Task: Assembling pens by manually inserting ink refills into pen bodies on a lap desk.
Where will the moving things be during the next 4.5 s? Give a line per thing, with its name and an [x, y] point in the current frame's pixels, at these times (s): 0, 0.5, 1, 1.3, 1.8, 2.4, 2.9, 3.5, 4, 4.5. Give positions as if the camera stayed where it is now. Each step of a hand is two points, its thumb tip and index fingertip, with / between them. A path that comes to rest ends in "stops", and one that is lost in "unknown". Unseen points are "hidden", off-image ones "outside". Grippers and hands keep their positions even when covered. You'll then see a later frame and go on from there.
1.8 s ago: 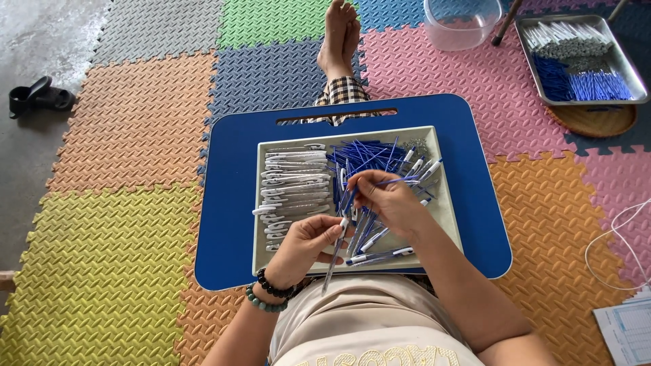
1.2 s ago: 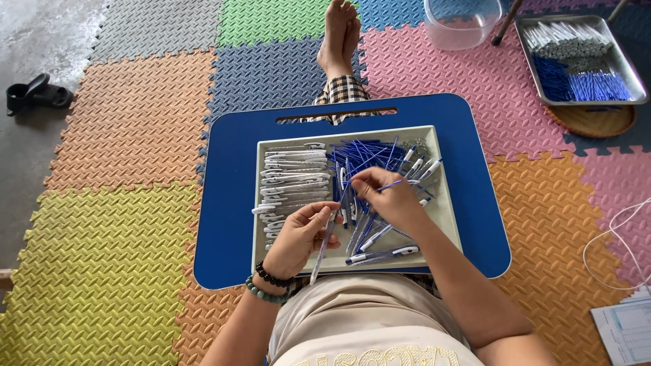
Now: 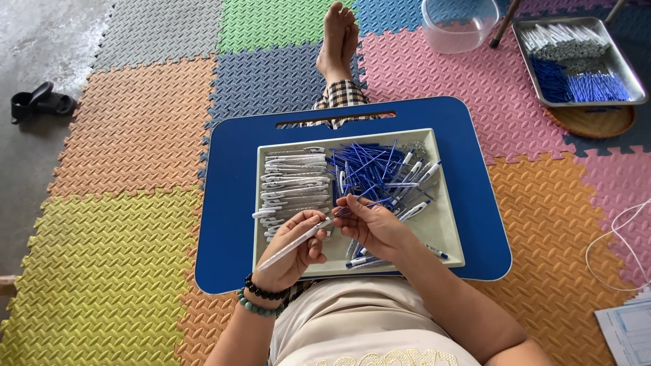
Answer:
clear pen with white clip: [294, 244] [299, 252] [287, 200] [292, 202] [297, 203] stops
clear pen with white clip: [366, 261] [366, 261] [366, 261] [366, 261] [366, 261] [392, 250] [376, 260] [373, 268] [379, 270] [376, 281]
blue ink refill: [372, 204] [374, 207] [450, 137] [446, 139] [400, 153] [435, 194] stops
blue ink refill: [352, 203] [358, 203] [447, 123] [440, 126] hidden hidden hidden hidden hidden hidden
left hand: [312, 215]/[320, 215] [308, 218]/[317, 208] [266, 197]/[259, 188] [277, 203]/[266, 185] [337, 239]/[338, 230] [350, 260]/[352, 255] [340, 244]/[344, 245] [341, 245]/[344, 246] [341, 248]/[344, 247] [372, 279]/[383, 268]
right hand: [354, 197]/[339, 201] [352, 203]/[342, 203] [436, 118]/[422, 119] [425, 122]/[419, 122] [375, 172]/[388, 167] [405, 208]/[410, 204] [407, 206]/[413, 207] [412, 204]/[415, 206] [412, 206]/[416, 209] [411, 210]/[416, 211]

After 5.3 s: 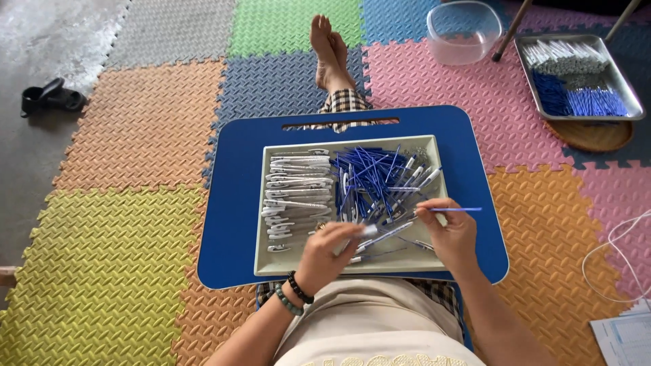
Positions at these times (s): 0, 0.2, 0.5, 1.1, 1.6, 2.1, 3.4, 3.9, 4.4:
clear pen with white clip: [358, 234] [349, 218] [349, 233] [351, 235] [342, 237] [340, 253] [328, 261] [327, 256] [327, 262]
blue ink refill: [450, 209] [428, 222] [399, 229] [396, 242] [398, 216] [388, 190] [384, 164] hidden hidden
left hand: [357, 240]/[364, 232] [351, 233]/[349, 208] [353, 242]/[349, 210] [354, 246]/[349, 215] [343, 239]/[341, 211] [343, 253]/[349, 228] [334, 230]/[334, 222] [332, 224]/[334, 217] [335, 231]/[336, 223]
right hand: [415, 211]/[418, 209] [385, 222]/[387, 216] [360, 236]/[365, 231] [356, 240]/[362, 234] [366, 218]/[370, 208] [360, 192]/[350, 193] [368, 180]/[368, 176] [352, 183]/[359, 179] [359, 198]/[358, 187]

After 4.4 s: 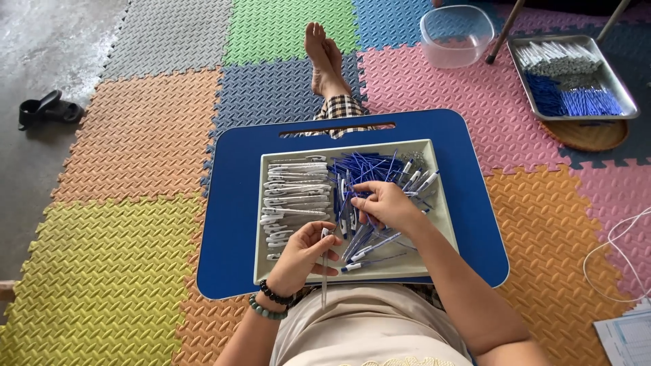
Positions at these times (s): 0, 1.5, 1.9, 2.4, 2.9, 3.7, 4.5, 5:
clear pen with white clip: [324, 266] [305, 214] hidden hidden hidden hidden hidden hidden
clear pen with white clip: [380, 244] [380, 244] [380, 244] [392, 223] [321, 233] [340, 248] [342, 244] [344, 241]
blue ink refill: hidden hidden hidden hidden [393, 220] [366, 222] [381, 239] [384, 249]
left hand: [332, 235]/[333, 227] [310, 225]/[323, 217] [322, 232]/[317, 205] [331, 234]/[326, 209] [305, 222]/[305, 214] [328, 229]/[335, 211] [332, 230]/[337, 207] [336, 237]/[339, 211]
right hand: [355, 202]/[355, 191] [410, 171]/[416, 164] [402, 231]/[398, 221] [414, 223]/[412, 217] [387, 213]/[371, 222] [372, 221]/[362, 223] [347, 239]/[348, 238] [347, 249]/[355, 242]

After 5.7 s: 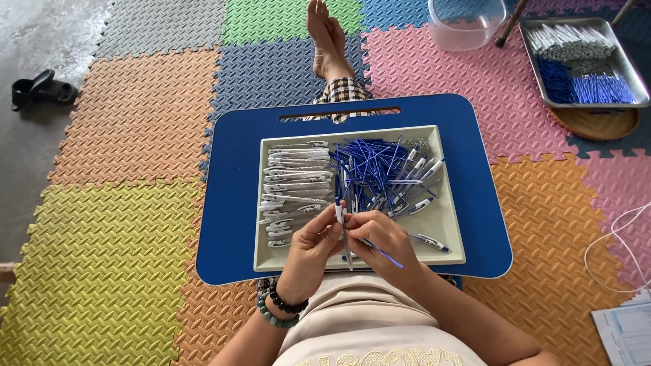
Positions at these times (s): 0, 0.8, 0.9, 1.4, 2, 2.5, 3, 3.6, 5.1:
clear pen with white clip: [344, 234] [340, 252] [336, 255] [329, 254] [304, 250] [299, 253] [296, 254] [299, 203] [301, 202]
blue ink refill: [381, 253] [385, 197] [385, 193] [389, 173] [379, 200] [375, 201] [376, 199] [454, 143] [425, 190]
blue ink refill: hidden hidden hidden hidden [341, 210] [351, 203] [359, 199] [449, 128] hidden
left hand: [339, 230]/[341, 205] [336, 230]/[344, 215] [335, 232]/[344, 218] [326, 231]/[331, 210] [313, 223]/[322, 220] [309, 226]/[318, 225] [306, 226]/[316, 223] [282, 201]/[271, 198] [359, 258]/[353, 251]
right hand: [346, 242]/[354, 238] [347, 204]/[347, 209] [353, 194]/[350, 200] [364, 176]/[376, 175] [349, 197]/[343, 205] [351, 202]/[341, 206] [360, 195]/[353, 202] [435, 130]/[438, 137] [409, 182]/[400, 166]

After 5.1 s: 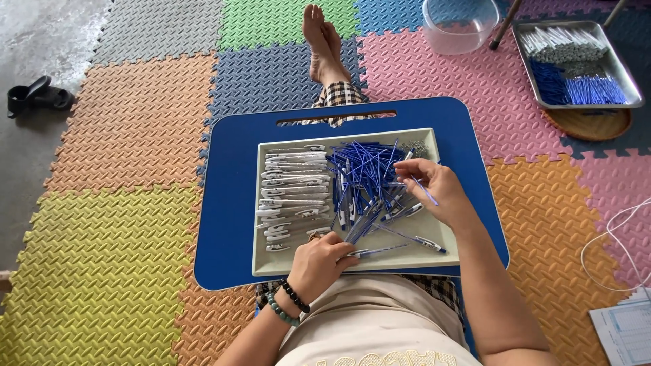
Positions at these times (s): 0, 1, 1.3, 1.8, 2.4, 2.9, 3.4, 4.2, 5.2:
clear pen with white clip: [370, 252] [344, 230] [323, 224] [333, 231] [332, 227] [336, 244] [335, 262] [323, 257] [297, 207]
blue ink refill: [422, 190] [398, 204] [368, 219] [366, 225] [364, 234] [379, 201] [391, 184] [401, 168] [460, 150]
blue ink refill: hidden hidden hidden hidden hidden hidden hidden [341, 195] [452, 132]
left hand: [357, 259]/[352, 252] [329, 225]/[323, 208] [301, 207]/[305, 191] [314, 210]/[321, 194] [323, 210]/[327, 194] [329, 216]/[337, 207] [340, 234]/[347, 226] [321, 225]/[327, 213] [269, 197]/[264, 195]
right hand: [407, 182]/[397, 167] [367, 215]/[368, 208] [338, 235]/[340, 227] [331, 231]/[335, 225] [333, 228]/[339, 226] [347, 208]/[346, 200] [364, 175]/[356, 179] [372, 176]/[376, 176] [435, 133]/[434, 138]

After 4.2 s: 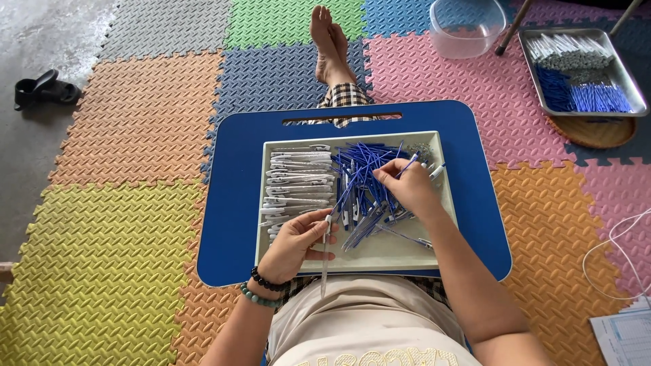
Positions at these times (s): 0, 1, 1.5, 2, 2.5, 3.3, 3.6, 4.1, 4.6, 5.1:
clear pen with white clip: [325, 255] [300, 204] [295, 195] [296, 194] [300, 199] hidden hidden hidden hidden hidden
clear pen with white clip: [413, 239] [413, 239] [413, 239] [413, 239] [413, 239] [377, 224] [329, 233] [331, 235] [340, 236] [343, 235]
blue ink refill: [405, 168] [464, 151] [462, 138] [467, 138] [421, 192] [416, 252] [370, 277] [369, 219] [381, 224] [388, 240]
blue ink refill: [345, 193] [457, 133] [452, 126] [450, 124] hidden hidden hidden hidden hidden hidden
left hand: [324, 223]/[331, 211] [273, 194]/[268, 192] [268, 188]/[264, 193] [274, 189]/[269, 192] [274, 195]/[270, 192] [311, 206]/[306, 184] [325, 214]/[332, 202] [332, 225]/[332, 208] [345, 232]/[339, 201] [349, 234]/[341, 199]
right hand: [376, 175]/[380, 176] [440, 134]/[439, 139] [439, 128]/[437, 135] [442, 127]/[443, 124] [394, 200]/[397, 196] [379, 232]/[373, 224] [332, 245]/[328, 243] [361, 221]/[360, 214] [348, 229]/[352, 222] [344, 232]/[350, 230]

